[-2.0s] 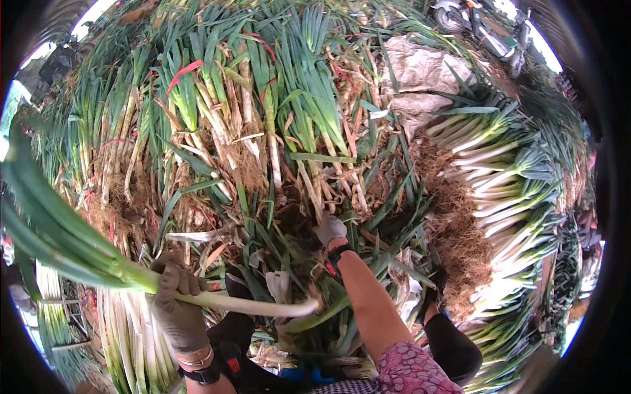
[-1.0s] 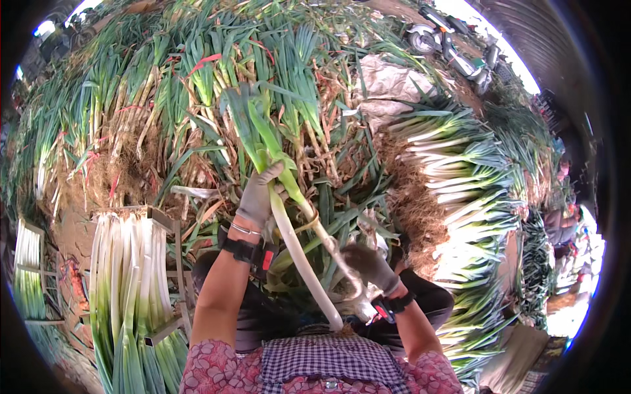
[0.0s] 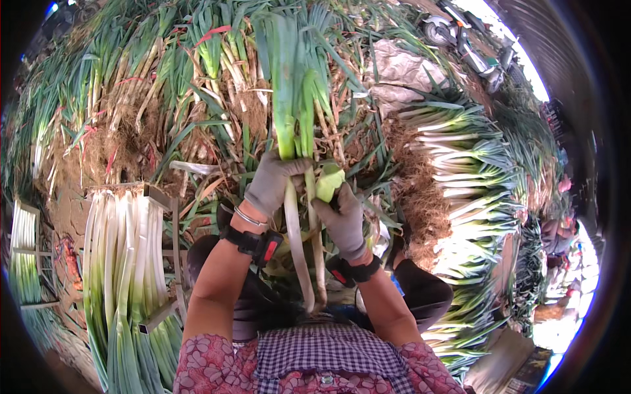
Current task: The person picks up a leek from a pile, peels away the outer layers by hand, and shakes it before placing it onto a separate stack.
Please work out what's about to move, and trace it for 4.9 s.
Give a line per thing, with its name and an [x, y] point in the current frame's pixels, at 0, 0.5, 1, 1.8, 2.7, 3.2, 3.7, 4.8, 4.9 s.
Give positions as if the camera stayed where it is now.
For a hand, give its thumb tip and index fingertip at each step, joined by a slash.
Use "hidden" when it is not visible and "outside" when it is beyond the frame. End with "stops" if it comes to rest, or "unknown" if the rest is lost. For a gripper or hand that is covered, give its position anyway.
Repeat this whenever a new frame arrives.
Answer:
thick leek with curved white stem: [287, 158] [281, 153] [282, 155] [287, 164] [259, 151] [264, 155] [251, 148] [229, 144] [232, 146]
slender leek with roots: [309, 167] [304, 167] [306, 173] [306, 179] [282, 171] [288, 171] [276, 163] [258, 159] [262, 161]
left hand: [308, 162]/[305, 157] [300, 153]/[300, 144] [306, 160]/[311, 157] [310, 168]/[312, 160] [278, 145]/[290, 140] [285, 148]/[291, 145] [274, 142]/[281, 136] [251, 137]/[261, 130] [256, 137]/[261, 136]
right hand: [316, 202]/[321, 186] [324, 201]/[332, 186] [318, 195]/[313, 193] [312, 203]/[317, 194] [298, 208]/[304, 179] [296, 208]/[305, 200] [317, 208]/[331, 186] [331, 237]/[331, 232] [316, 214]/[319, 202]

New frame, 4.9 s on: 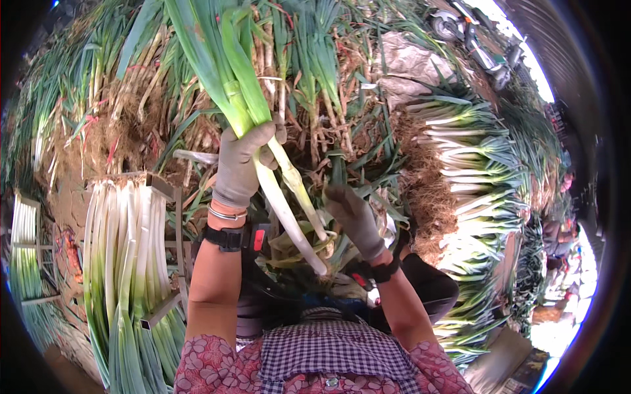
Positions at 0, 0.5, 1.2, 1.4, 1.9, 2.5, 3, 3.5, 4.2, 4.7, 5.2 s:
thick leek with curved white stem: [245, 133] [281, 149] [283, 147] [278, 146] [272, 145] [246, 135] [262, 140] [276, 146] [274, 145] [288, 151] [288, 157]
slender leek with roots: [276, 150] [311, 166] [312, 163] [307, 161] [300, 160] [278, 155] [293, 161] [300, 168] [302, 165] [314, 149] [316, 155]
left hand: [270, 124]/[275, 123] [308, 158]/[314, 138] [313, 149]/[314, 135] [310, 144]/[307, 136] [304, 141]/[300, 137] [279, 127]/[276, 129] [292, 136]/[288, 133] [303, 142]/[296, 141] [305, 139]/[297, 133] [304, 150]/[315, 152] [309, 166]/[315, 157]
right hand: [327, 206]/[330, 194] [320, 179]/[311, 176] [313, 189]/[325, 175] [312, 186]/[323, 175] [305, 188]/[314, 182] [390, 204]/[393, 198] [311, 178]/[300, 177] [307, 177]/[317, 178] [306, 204]/[309, 193] [323, 181]/[323, 163] [319, 190]/[316, 174]

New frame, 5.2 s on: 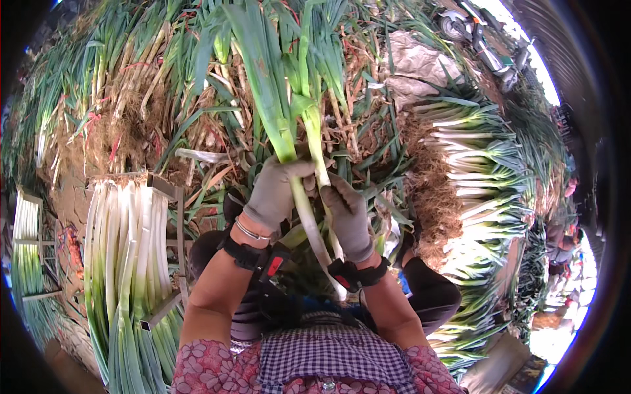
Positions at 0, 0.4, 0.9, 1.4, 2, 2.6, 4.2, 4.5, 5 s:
thick leek with curved white stem: [288, 160] [291, 160] [286, 159] [293, 161] [291, 158] [286, 159] [223, 133] [232, 133] [269, 136]
slender leek with roots: [317, 158] [317, 153] [313, 159] [314, 166] [316, 163] [313, 164] [259, 144] [269, 138] [295, 150]
left hand: [309, 169]/[316, 160] [318, 157]/[318, 160] [311, 156]/[312, 160] [323, 163]/[320, 164] [316, 162]/[319, 160] [310, 167]/[316, 158] [250, 123]/[250, 127] [259, 121]/[264, 125] [293, 136]/[296, 139]
right hand: [320, 194]/[318, 177] [323, 178]/[334, 179] [328, 179]/[325, 184] [326, 182]/[326, 183] [352, 184]/[347, 179] [309, 223]/[303, 227] [358, 233]/[359, 218] [320, 233]/[329, 200] [338, 232]/[321, 208]

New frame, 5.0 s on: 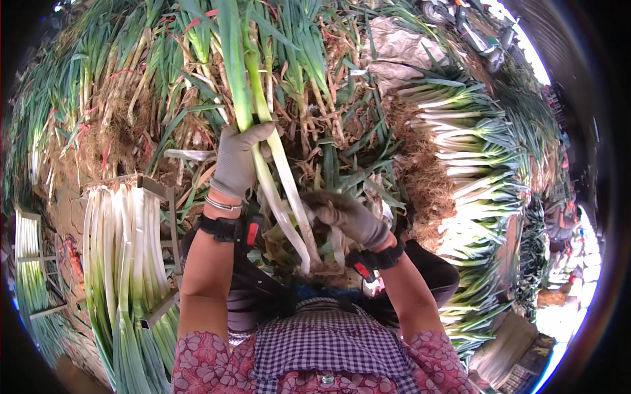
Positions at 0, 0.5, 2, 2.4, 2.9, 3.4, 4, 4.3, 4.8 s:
thick leek with curved white stem: [246, 126] [208, 121] [255, 143] [244, 139] [233, 135] [207, 127] [193, 124] [185, 132] [209, 129]
slender leek with roots: [272, 138] [243, 131] [273, 133] [269, 135] [258, 133] [233, 128] [229, 134] [223, 141] [240, 133]
left hand: [269, 124]/[273, 127] [232, 112]/[236, 109] [285, 145]/[282, 132] [270, 134]/[272, 129] [256, 131]/[259, 119] [219, 117]/[229, 104] [206, 118]/[214, 112] [187, 129]/[195, 121] [225, 115]/[228, 113]
right hand: [320, 214]/[304, 193] [353, 212]/[350, 204] [319, 171]/[318, 176] [320, 199]/[325, 196] [324, 203]/[325, 195] [313, 239]/[324, 205] [340, 218]/[348, 197] [344, 221]/[348, 190] [330, 227]/[322, 201]

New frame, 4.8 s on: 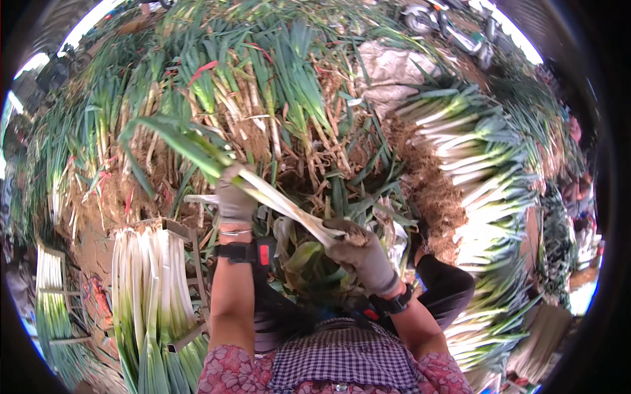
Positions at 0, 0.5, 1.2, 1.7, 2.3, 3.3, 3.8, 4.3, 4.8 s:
thick leek with curved white stem: [222, 175] [260, 177] [260, 174] [245, 176] [246, 173] [281, 188] [297, 204] [287, 191] [292, 195]
slender leek with roots: [248, 177] [276, 173] [282, 172] [291, 187] [273, 195] [303, 200] [318, 215] [311, 204] [311, 211]
left hand: [235, 162]/[237, 160] [280, 172]/[284, 165] [283, 165]/[280, 161] [271, 171]/[272, 170] [267, 173]/[267, 172] [303, 193]/[304, 190] [317, 217]/[320, 209] [309, 198]/[311, 192] [309, 200]/[310, 197]
right hand: [334, 251]/[326, 229] [343, 234]/[342, 210] [287, 188]/[294, 167] [290, 187]/[298, 178] [335, 261]/[339, 252] [313, 218]/[308, 217] [307, 242]/[303, 242] [321, 238]/[321, 225] [313, 238]/[315, 235]

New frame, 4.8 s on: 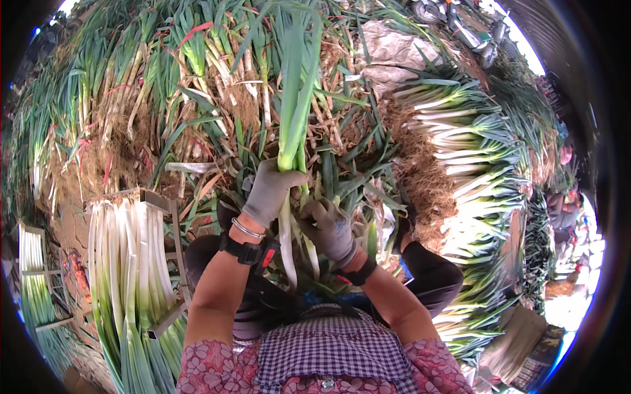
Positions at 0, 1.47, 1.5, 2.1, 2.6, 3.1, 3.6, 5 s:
thick leek with curved white stem: [285, 167] [280, 155] [280, 155] [275, 156] [279, 160] [236, 140] [202, 139] [242, 147]
slender leek with roots: [304, 187] [302, 163] [304, 163] [296, 167] [301, 163] [270, 154] [244, 149] [271, 153]
left hand: [303, 175]/[304, 172] [303, 160]/[305, 159] [305, 160]/[307, 160] [303, 155]/[299, 159] [302, 164]/[302, 164] [262, 136]/[262, 139] [226, 130]/[227, 133] [271, 142]/[267, 141]
right hand: [304, 216]/[307, 213] [308, 213]/[305, 196] [309, 209]/[308, 190] [294, 183]/[306, 175] [309, 195]/[312, 185] [351, 210]/[349, 212] [362, 223]/[361, 209] [310, 200]/[319, 198]

